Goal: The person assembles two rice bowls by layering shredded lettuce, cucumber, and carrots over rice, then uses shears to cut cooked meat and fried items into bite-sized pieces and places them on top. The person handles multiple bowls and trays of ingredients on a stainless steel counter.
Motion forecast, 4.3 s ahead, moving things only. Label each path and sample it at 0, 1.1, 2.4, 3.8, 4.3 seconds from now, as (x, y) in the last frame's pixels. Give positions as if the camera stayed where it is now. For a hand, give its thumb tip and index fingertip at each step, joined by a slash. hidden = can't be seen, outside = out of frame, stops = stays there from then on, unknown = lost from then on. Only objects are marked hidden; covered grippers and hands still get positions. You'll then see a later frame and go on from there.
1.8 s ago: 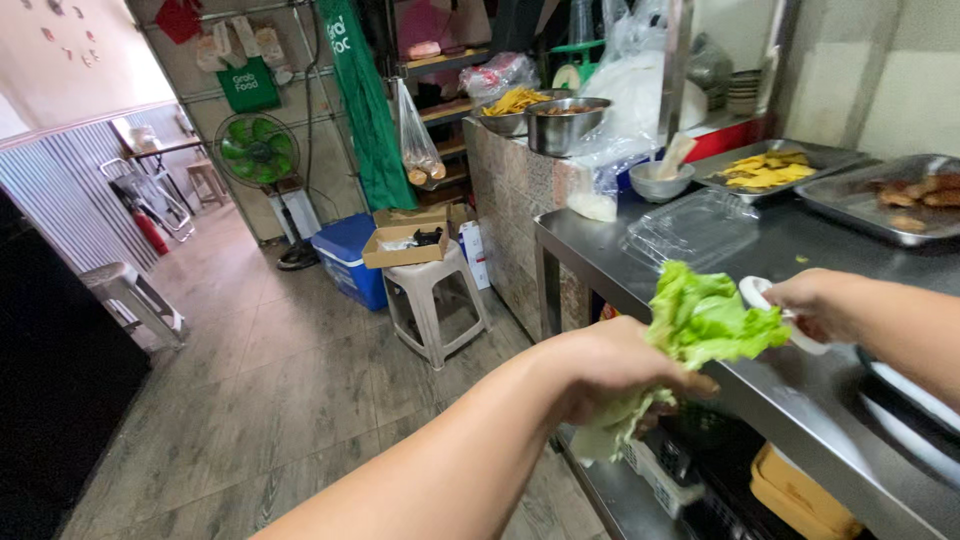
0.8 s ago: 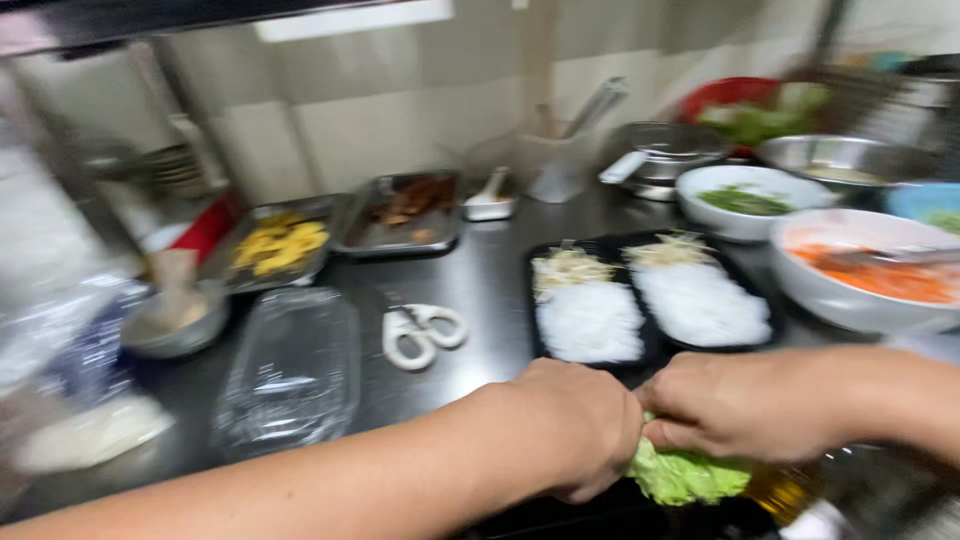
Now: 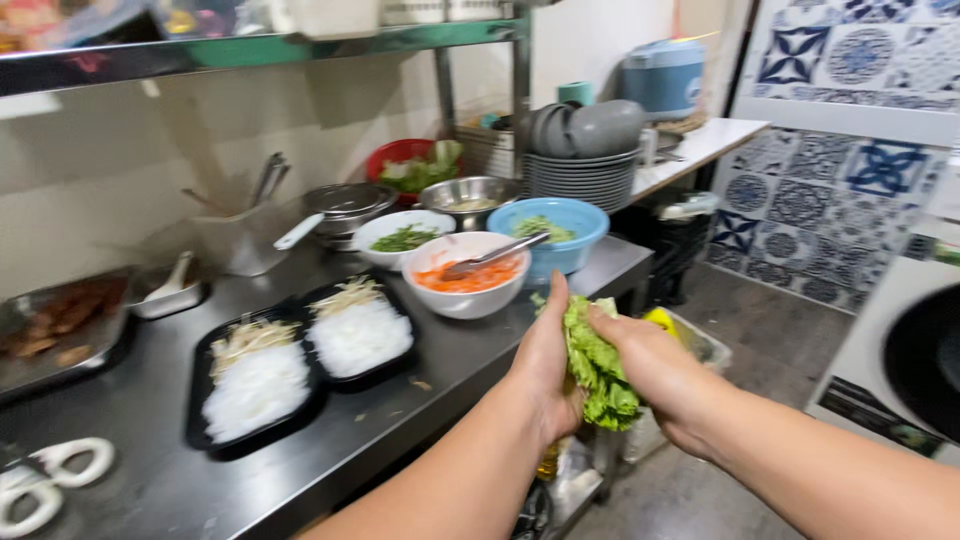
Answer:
bunch of green lettuce leaves: (597, 364) (604, 313) (649, 328) (781, 381) (734, 302)
left hand: (558, 278)/(621, 308) (607, 292)/(625, 281) (638, 310)/(643, 308) (597, 342)/(627, 368) (572, 367)/(593, 396)
right hand: (595, 313)/(567, 329) (616, 287)/(601, 313) (682, 304)/(658, 304) (804, 333)/(800, 335) (778, 286)/(761, 292)

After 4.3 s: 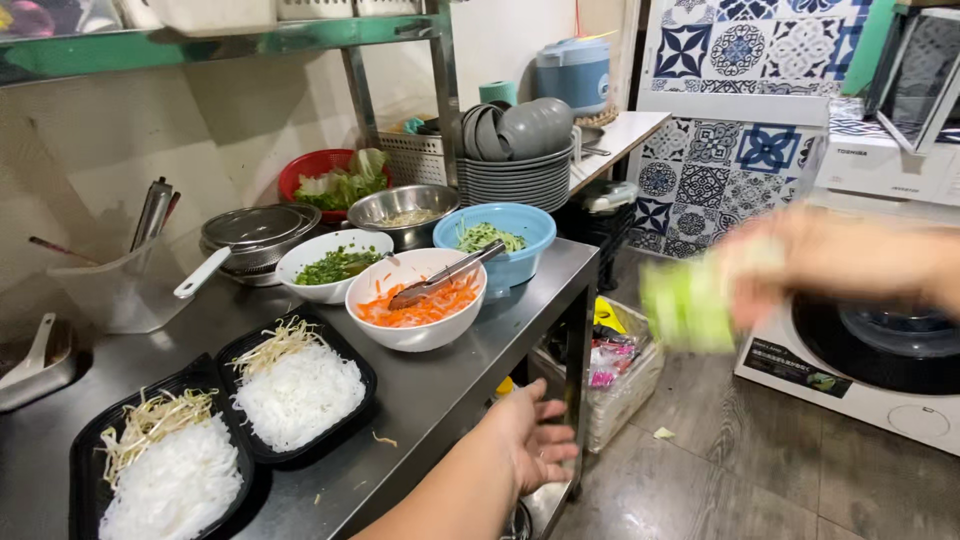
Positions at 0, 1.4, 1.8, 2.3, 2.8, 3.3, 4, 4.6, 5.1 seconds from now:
bunch of green lettuce leaves: (698, 300) (745, 471) (729, 403) (954, 76) (709, 517) (564, 294) (517, 274) (615, 459) (531, 287)
left hand: (540, 384)/(563, 409) (550, 390)/(580, 415) (535, 397)/(566, 418) (529, 410)/(558, 431) (529, 409)/(564, 434) (455, 395)/(485, 414) (429, 359)/(459, 381) (430, 346)/(461, 371) (431, 348)/(459, 371)
right hand: (739, 281)/(721, 288) (786, 444)/(753, 425) (765, 372)/(735, 364) (790, 446)/(743, 431) (716, 496)/(694, 488) (605, 274)/(601, 291) (566, 259)/(554, 274) (621, 403)/(623, 403) (591, 268)/(579, 290)

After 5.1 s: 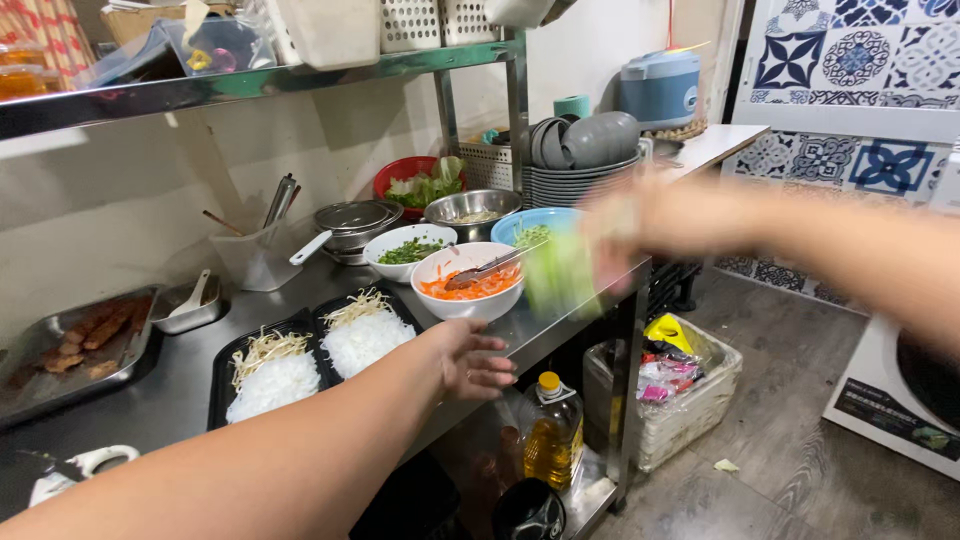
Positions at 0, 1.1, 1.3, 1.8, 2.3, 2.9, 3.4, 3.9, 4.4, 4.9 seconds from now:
bunch of green lettuce leaves: (562, 262) (562, 248) (648, 403) (496, 242) (574, 173) (230, 371) outside outside (121, 328) (241, 339)
white-handled kitchen shears: (72, 474) (72, 474) (72, 474) (72, 474) (72, 474) (72, 474) (72, 474) (58, 519) (231, 355) (293, 334)
left hand: (483, 322)/(505, 345) (501, 316)/(522, 342) (491, 319)/(510, 344) (462, 335)/(483, 356) (441, 355)/(465, 376) (223, 405)/(273, 402) outside outside (111, 328)/(128, 340) (230, 338)/(238, 355)
right hand: (613, 248)/(605, 268) (614, 243)/(612, 256) (630, 350)/(624, 348) (553, 219)/(532, 227) (585, 301)/(580, 278) (283, 343)/(275, 354) (32, 403)/(21, 422) (69, 524)/(60, 473) (240, 309)/(223, 376) (292, 288)/(278, 355)

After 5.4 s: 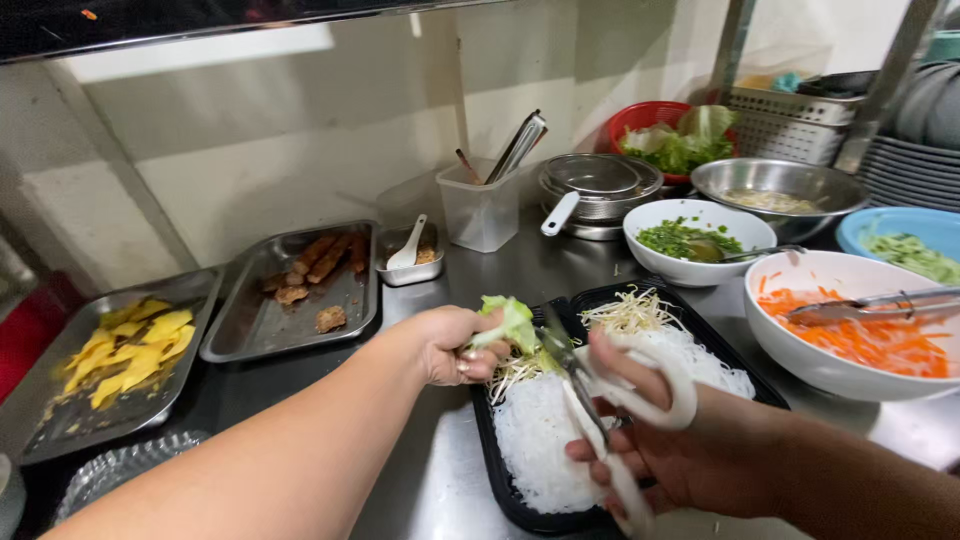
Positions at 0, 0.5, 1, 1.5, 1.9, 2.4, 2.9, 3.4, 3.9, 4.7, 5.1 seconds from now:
bunch of green lettuce leaves: (507, 324) (517, 307) (538, 342) (535, 332) (530, 339) (523, 341) (515, 340) (523, 323) (520, 323) (520, 331) (479, 306)
white-handled kitchen shears: (593, 387) (560, 403) (551, 422) (561, 402) (589, 407) (652, 378) (648, 370) (610, 371) (582, 379) (590, 402) (622, 392)
left hand: (501, 312)/(508, 335) (511, 298)/(524, 322) (539, 339)/(539, 361) (542, 326)/(546, 351) (541, 332)/(544, 362) (527, 328)/(536, 368) (517, 327)/(527, 361) (515, 309)/(531, 337) (512, 306)/(524, 335) (526, 323)/(526, 349) (477, 299)/(483, 322)
right hand: (591, 341)/(580, 418) (562, 336)/(520, 439) (518, 368)/(527, 422) (558, 314)/(523, 439) (566, 353)/(573, 428) (650, 310)/(664, 422) (635, 315)/(646, 392) (603, 296)/(601, 399) (573, 296)/(569, 396) (567, 337)/(576, 426) (612, 328)/(612, 418)

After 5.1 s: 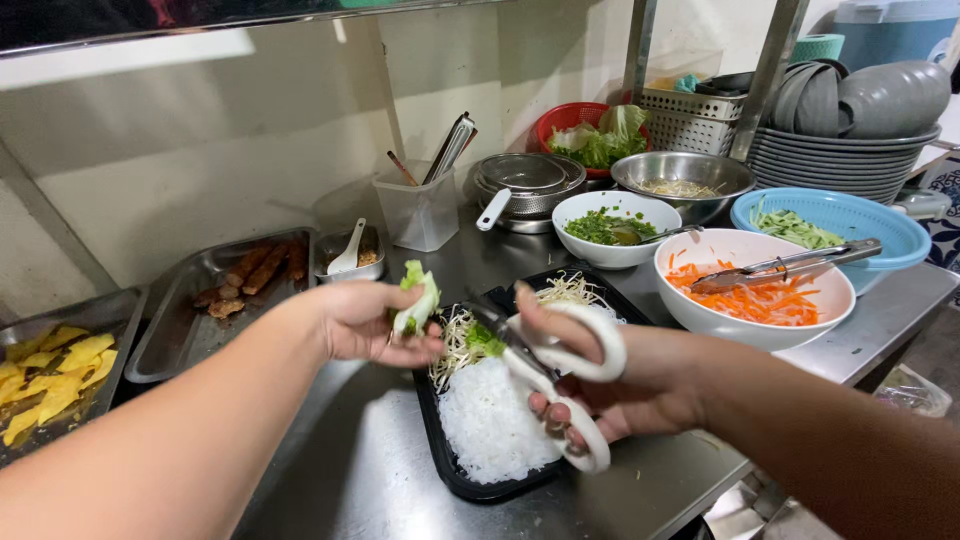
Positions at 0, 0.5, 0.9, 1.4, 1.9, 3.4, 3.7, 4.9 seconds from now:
bunch of green lettuce leaves: (415, 299) (533, 281) (561, 295) (543, 298) (541, 280) (543, 286) stops
white-handled kitchen shears: (540, 357) (632, 322) (660, 322) (661, 321) (649, 305) (604, 316) (608, 327) (611, 339)
left hand: (412, 292)/(420, 313) (540, 273)/(539, 308) (569, 281)/(571, 303) (532, 289)/(534, 291) (534, 273)/(536, 276) (538, 279)/(534, 281) (532, 289)/(536, 288) (540, 288)/(543, 283)
right hand: (525, 300)/(532, 380) (617, 284)/(618, 356) (631, 278)/(644, 330) (624, 282)/(633, 325) (642, 232)/(634, 316) (601, 251)/(597, 333) (579, 273)/(584, 336) (585, 284)/(595, 353)

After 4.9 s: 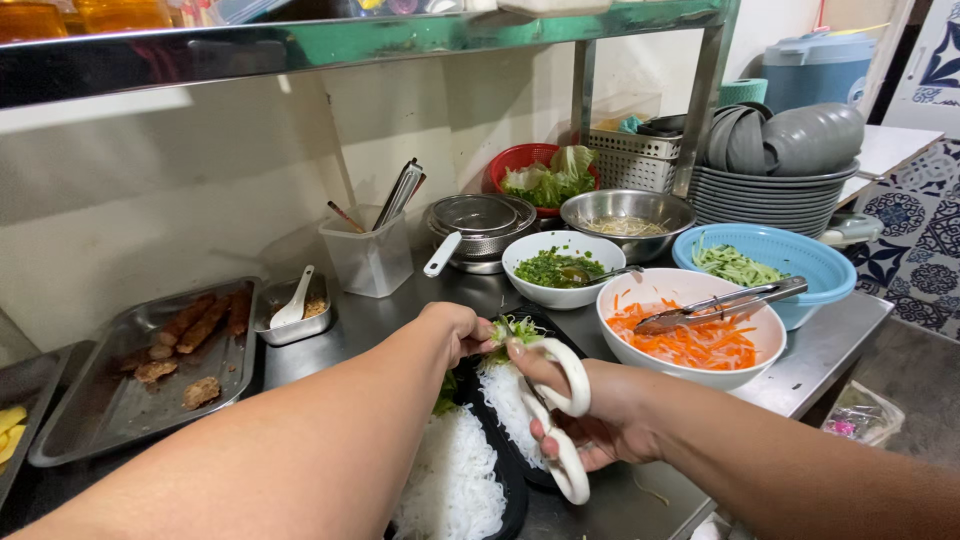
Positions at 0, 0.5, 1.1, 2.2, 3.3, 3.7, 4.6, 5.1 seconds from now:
bunch of green lettuce leaves: (498, 333) (412, 336) (399, 390) (405, 340) hidden hidden hidden hidden
white-handled kitchen shears: (543, 397) (447, 430) (434, 457) (472, 433) (489, 409) (569, 344) (545, 337) (527, 338)
left hand: (488, 332)/(492, 326) (403, 345)/(403, 340) (388, 390)/(385, 383) (392, 332)/(400, 328) (476, 295)/(473, 304) (359, 309)/(364, 313) (335, 374)/(341, 373) (460, 332)/(502, 318)
right hand: (513, 341)/(529, 412) (435, 351)/(438, 457) (390, 400)/(409, 456) (491, 335)/(420, 473) (503, 330)/(473, 420) (589, 302)/(539, 346) (556, 290)/(530, 324) (537, 290)/(523, 326)

